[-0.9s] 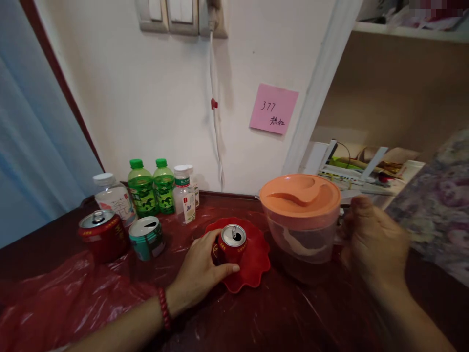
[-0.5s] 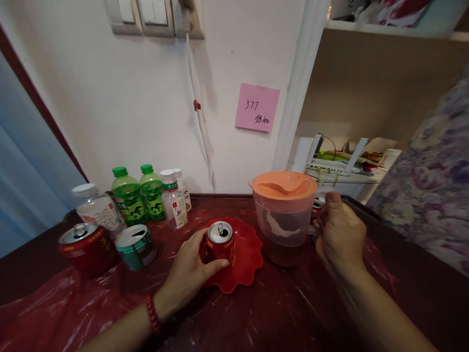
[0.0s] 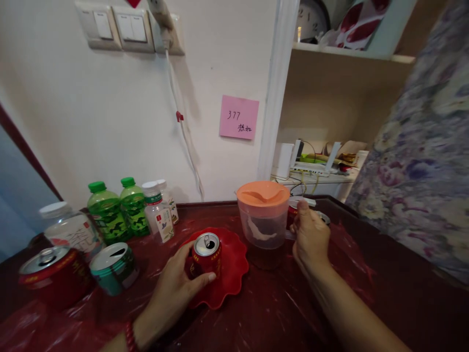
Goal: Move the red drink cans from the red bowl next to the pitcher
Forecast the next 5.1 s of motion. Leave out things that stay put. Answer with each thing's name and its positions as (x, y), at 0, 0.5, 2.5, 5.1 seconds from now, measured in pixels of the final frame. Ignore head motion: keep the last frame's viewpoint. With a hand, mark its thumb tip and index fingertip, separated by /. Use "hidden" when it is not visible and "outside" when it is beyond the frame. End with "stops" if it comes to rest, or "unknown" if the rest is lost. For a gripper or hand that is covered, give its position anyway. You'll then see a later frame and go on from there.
clear pitcher with orange lid: (263, 221) (264, 215) (276, 218) (276, 218)
red drink can: (207, 256) (203, 251) (379, 236) hidden
green drink can: (115, 269) (115, 269) hidden (135, 256)
left hand: (214, 268)/(204, 240) (209, 263)/(198, 237) (171, 254)/(172, 222) (147, 258)/(144, 228)
right hand: (303, 201)/(301, 224) (309, 205)/(299, 219) (363, 232)/(371, 202) (331, 189)/(321, 183)

